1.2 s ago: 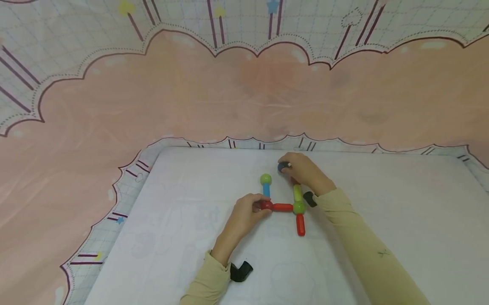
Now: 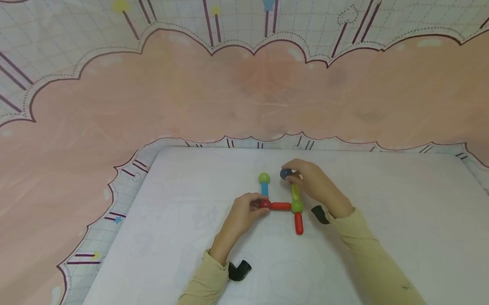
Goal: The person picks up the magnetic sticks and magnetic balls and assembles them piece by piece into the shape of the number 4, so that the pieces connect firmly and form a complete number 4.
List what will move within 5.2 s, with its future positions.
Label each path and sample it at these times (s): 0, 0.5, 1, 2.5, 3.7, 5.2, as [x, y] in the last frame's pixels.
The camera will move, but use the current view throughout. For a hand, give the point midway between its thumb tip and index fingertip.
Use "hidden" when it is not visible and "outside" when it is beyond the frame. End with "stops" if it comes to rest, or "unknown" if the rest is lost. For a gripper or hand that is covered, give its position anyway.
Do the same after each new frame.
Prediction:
dark blue magnetic ball: [285, 174] [289, 178] [292, 186] [301, 216] [304, 235] [301, 237]
right hand: [279, 176] [282, 181] [285, 188] [294, 220] [295, 240] [293, 240]

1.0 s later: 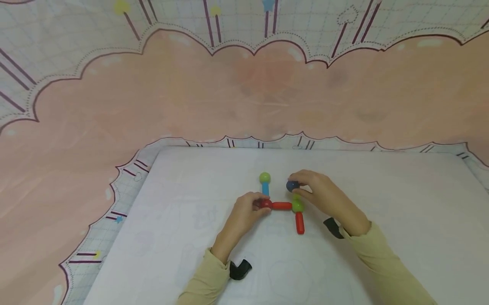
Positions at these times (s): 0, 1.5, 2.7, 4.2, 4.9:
dark blue magnetic ball: [292, 186] [301, 216] [304, 235] stops
right hand: [285, 188] [294, 220] [295, 239] [293, 240] [291, 237]

